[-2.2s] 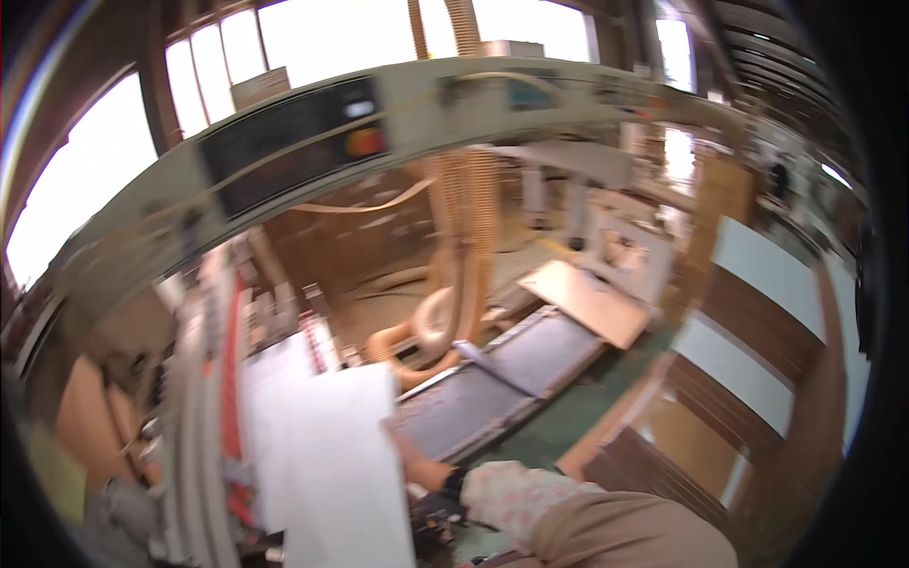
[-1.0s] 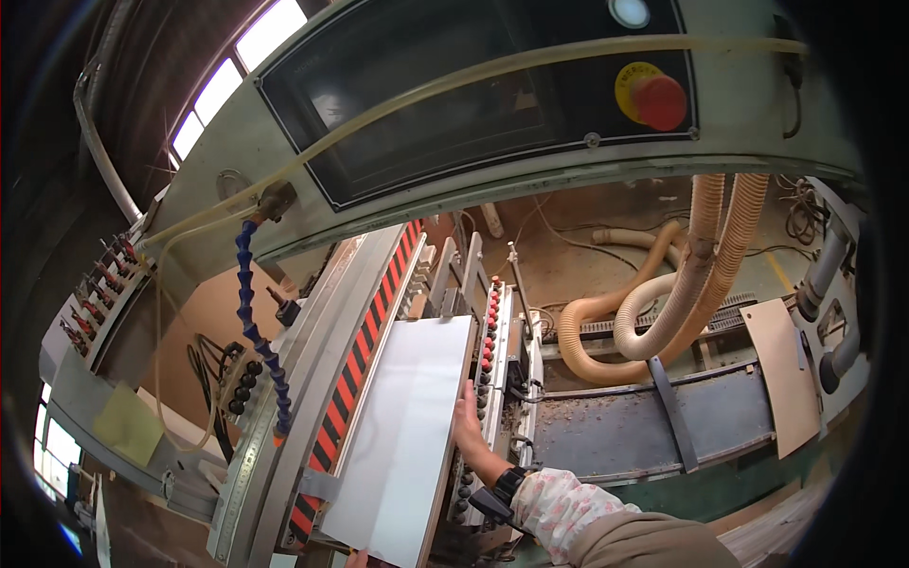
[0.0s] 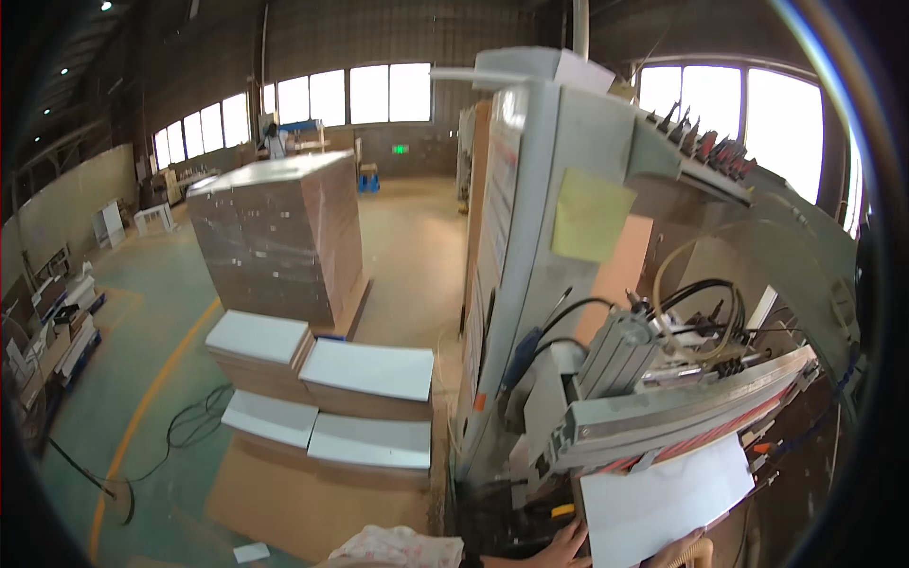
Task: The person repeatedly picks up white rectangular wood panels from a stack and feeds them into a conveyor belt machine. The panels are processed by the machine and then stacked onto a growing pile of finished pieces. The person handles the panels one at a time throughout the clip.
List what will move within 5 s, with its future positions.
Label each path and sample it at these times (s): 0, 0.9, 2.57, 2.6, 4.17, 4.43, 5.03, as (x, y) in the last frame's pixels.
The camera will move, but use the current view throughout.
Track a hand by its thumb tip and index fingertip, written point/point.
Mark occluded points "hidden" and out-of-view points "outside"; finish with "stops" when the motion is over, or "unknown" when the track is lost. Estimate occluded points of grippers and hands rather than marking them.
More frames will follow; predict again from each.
left hand: (589, 564)/(594, 517) (591, 550)/(593, 515) (665, 529)/(664, 515) (665, 529)/(664, 515) unknown
right hand: (698, 527)/(704, 522) (703, 520)/(710, 514) outside outside unknown

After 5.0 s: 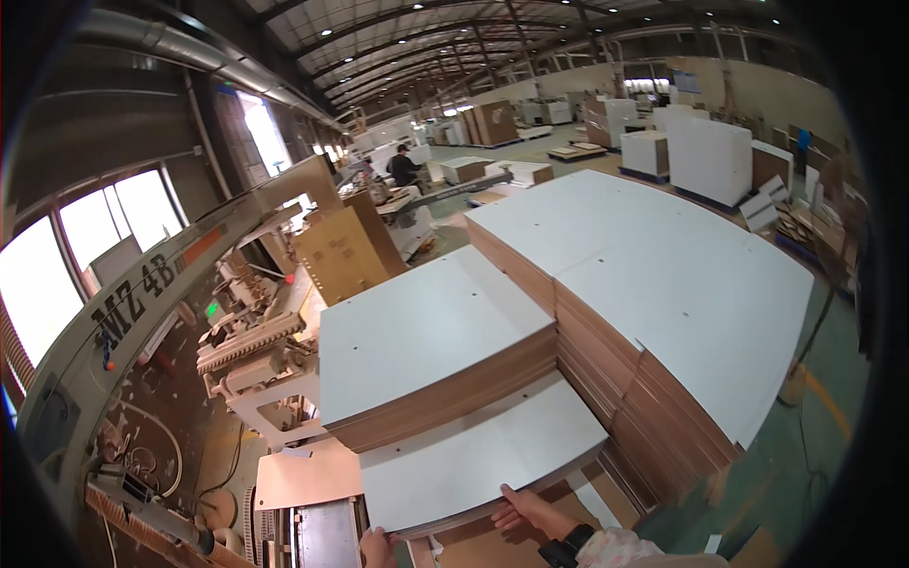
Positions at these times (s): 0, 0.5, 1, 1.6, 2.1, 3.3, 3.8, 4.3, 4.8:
white rectangular wood panels: (483, 457) (415, 491) hidden hidden hidden hidden hidden hidden hidden
left hand: (377, 531)/(379, 530) outside unknown
right hand: (503, 489)/(500, 510) outside unknown

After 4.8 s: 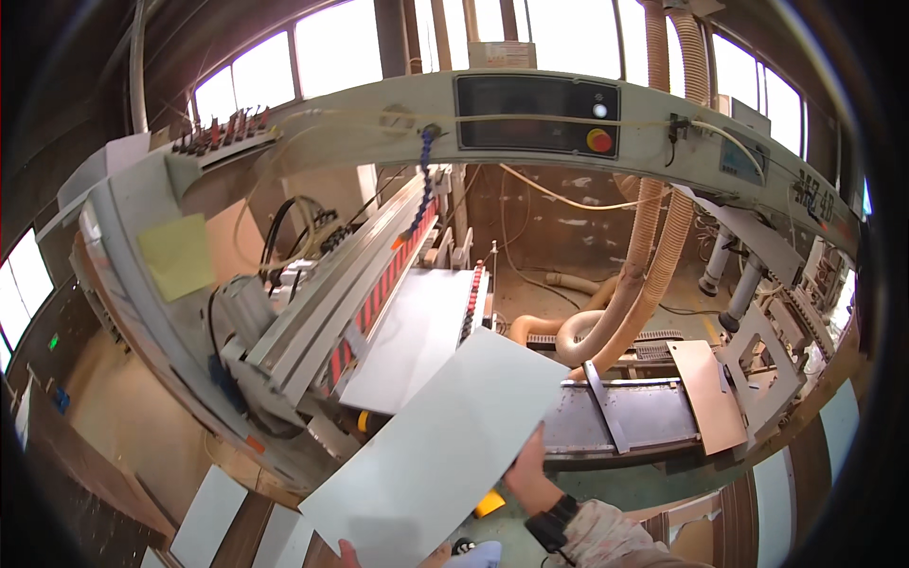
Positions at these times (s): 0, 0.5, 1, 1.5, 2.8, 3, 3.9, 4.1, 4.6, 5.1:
white rectangular wood panels: (433, 454) (425, 339) (426, 312) (415, 327) (427, 346) (416, 336) (443, 311) stops
left hand: (357, 535)/(371, 536) (382, 451)/(385, 455) (402, 416)/(404, 417) (378, 428)/(385, 430) (400, 479)/(413, 478) (401, 483)/(412, 485) (442, 350)/(421, 350) (444, 350)/(422, 349) (441, 347)/(424, 345) (436, 338)/(423, 335)
right hand: (541, 419)/(513, 408) (465, 340)/(481, 335) (446, 317)/(462, 317) (454, 329)/(459, 322) (474, 337)/(478, 322) (450, 340)/(464, 325) (493, 400)/(481, 407) (515, 408)/(503, 414) (486, 388)/(474, 396) (452, 358)/(439, 367)

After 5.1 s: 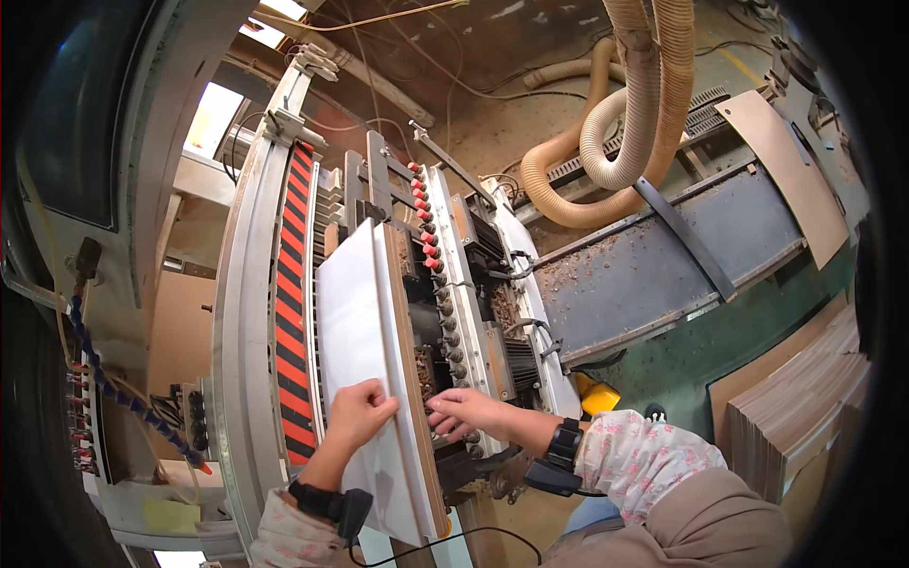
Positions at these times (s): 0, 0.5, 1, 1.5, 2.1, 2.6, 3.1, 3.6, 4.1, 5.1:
white rectangular wood panels: (406, 372) (383, 385) (417, 373) (410, 374) (410, 378) (402, 380) (403, 391) (733, 384) hidden hidden
white rectangular wood panels: (362, 376) (323, 385) (367, 379) (363, 376) (362, 375) (349, 375) (325, 377) hidden hidden hidden
left hand: (391, 402)/(374, 409) (326, 403)/(313, 414) (422, 407)/(406, 379) (407, 407)/(396, 380) (407, 410)/(398, 397) (378, 412)/(374, 392) (326, 411)/(313, 362) (439, 365)/(431, 341) (813, 420)/(804, 410) unknown
right hand: (435, 401)/(430, 408) (397, 370)/(397, 366) (399, 343)/(405, 358) (395, 360)/(400, 364) (409, 348)/(406, 367) (402, 352)/(409, 363) (428, 385)/(433, 376) (730, 482)/(731, 457) unknown

